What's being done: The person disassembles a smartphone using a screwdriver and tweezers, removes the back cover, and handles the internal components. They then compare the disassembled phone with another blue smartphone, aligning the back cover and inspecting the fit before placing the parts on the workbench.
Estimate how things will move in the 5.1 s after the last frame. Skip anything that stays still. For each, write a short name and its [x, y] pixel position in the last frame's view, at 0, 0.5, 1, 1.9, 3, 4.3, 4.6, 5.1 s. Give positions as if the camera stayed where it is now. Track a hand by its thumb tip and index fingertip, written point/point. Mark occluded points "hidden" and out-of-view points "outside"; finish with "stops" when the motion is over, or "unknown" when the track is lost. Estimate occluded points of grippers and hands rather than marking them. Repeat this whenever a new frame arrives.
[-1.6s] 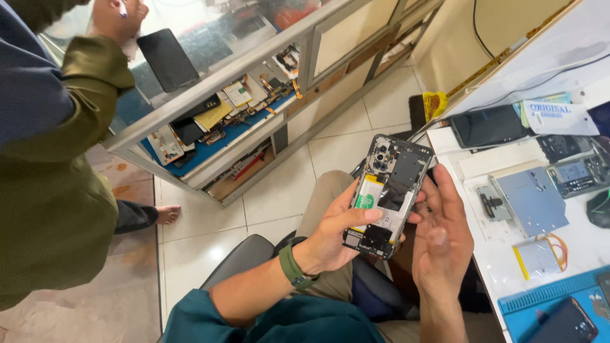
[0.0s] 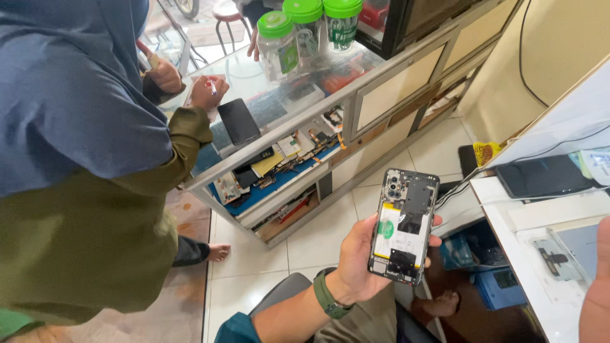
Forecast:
opened smartphone with exposed battery: [403, 226] [421, 233] [430, 246] [439, 242] [434, 240] outside outside outside
left hand: [381, 220]/[427, 213] [431, 270]/[440, 229] [390, 231]/[450, 238] [430, 266]/[443, 239] [422, 260]/[430, 232] outside outside outside

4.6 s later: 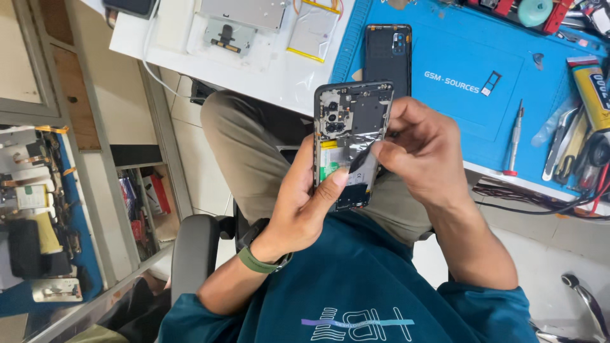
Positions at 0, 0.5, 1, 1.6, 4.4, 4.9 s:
opened smartphone with exposed battery: [350, 145] [342, 113] [358, 121] [380, 172] [253, 105] [303, 98]
left hand: [341, 177]/[347, 138] [346, 129]/[343, 102] [356, 139]/[357, 113] [368, 194]/[371, 168] [276, 121]/[265, 74] [300, 100]/[321, 54]
right hand: [374, 147]/[375, 132] [409, 107]/[405, 77] [385, 84]/[396, 64] [414, 134]/[423, 109] unknown

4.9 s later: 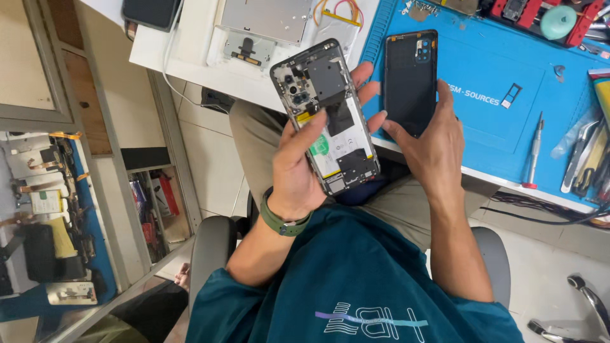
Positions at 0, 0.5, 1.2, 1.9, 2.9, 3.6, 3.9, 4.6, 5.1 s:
opened smartphone with exposed battery: [325, 117] [366, 118] [401, 135] [433, 146] [464, 210] [435, 202] [406, 232] [397, 221] [398, 216]
blue phone back cover with black inside: [411, 84] [502, 104] [416, 128] [443, 140] [479, 199] [447, 189] [405, 201] [385, 179] [386, 174]
left hand: [324, 121]/[342, 73] [323, 105]/[364, 54] [355, 132]/[398, 99] [415, 147]/[442, 87] [441, 192]/[431, 222] [410, 187]/[440, 177] [382, 216]/[412, 198] [374, 205]/[406, 189] [379, 200]/[410, 184]
right hand: [388, 128]/[444, 88] [500, 161]/[503, 119] [391, 201]/[416, 159] [391, 205]/[420, 168] [495, 160]/[496, 151] [421, 222]/[446, 139] [406, 262]/[404, 168] [398, 255]/[395, 167] [397, 226]/[398, 168]

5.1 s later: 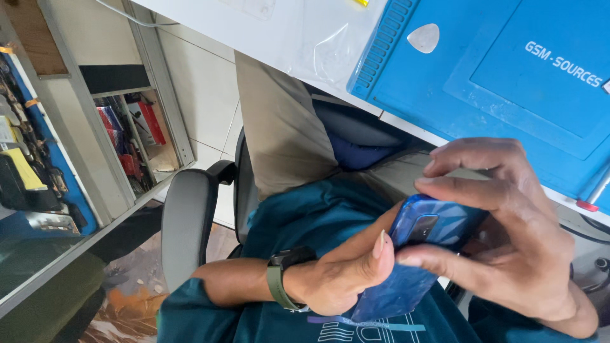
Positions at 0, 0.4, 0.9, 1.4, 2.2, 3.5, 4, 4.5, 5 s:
opened smartphone with exposed battery: [412, 257] [373, 201] [360, 181] [350, 211] [352, 197] [354, 224] [360, 209] [385, 215] [370, 231]
blue phone back cover with black inside: [417, 257] [389, 202] [467, 146] [479, 135] [391, 204] [392, 184] [395, 173] [403, 215] [388, 235]
left hand: [391, 243]/[438, 198] [352, 211]/[373, 104] [278, 162]/[344, 73] [260, 221]/[330, 113] [296, 211]/[356, 115] [410, 281]/[373, 115] [433, 253]/[376, 99] [373, 247]/[388, 116] [350, 201]/[381, 137]
right hand: [407, 267]/[429, 188] [373, 289]/[437, 177] [534, 226]/[476, 132] [537, 203]/[493, 133] [378, 286]/[379, 292] [400, 262]/[410, 212] [389, 256]/[406, 201] [402, 273]/[423, 218] [402, 291]/[411, 225]

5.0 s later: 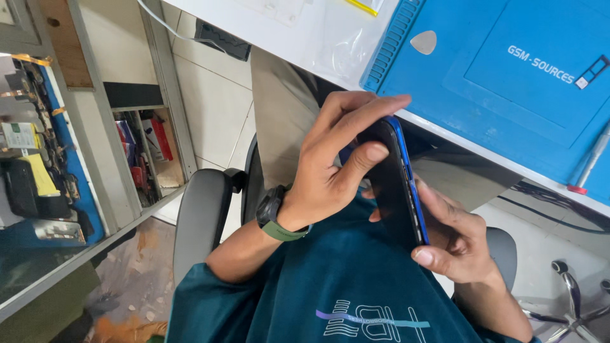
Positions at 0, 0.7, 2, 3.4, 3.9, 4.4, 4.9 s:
opened smartphone with exposed battery: [391, 186] [441, 135] [424, 49] [431, 36] stops
blue phone back cover with black inside: [408, 183] [478, 124] [544, 79] [542, 73] stops
tiny thin dark strip: hidden hidden hidden [548, 65] [608, 42] hidden hidden
left hand: [375, 154]/[397, 106] [442, 159]/[423, 74] [424, 53]/outside [563, 37]/[557, 41] outside/[586, 26] [500, 64]/outside [480, 123]/[508, 44]
right hand: [417, 258]/[424, 192] [487, 185]/[472, 126] [508, 101]/[512, 97] [544, 70]/[543, 68] [588, 61]/[587, 51] [541, 44]/[547, 49] [530, 42]/[531, 49]

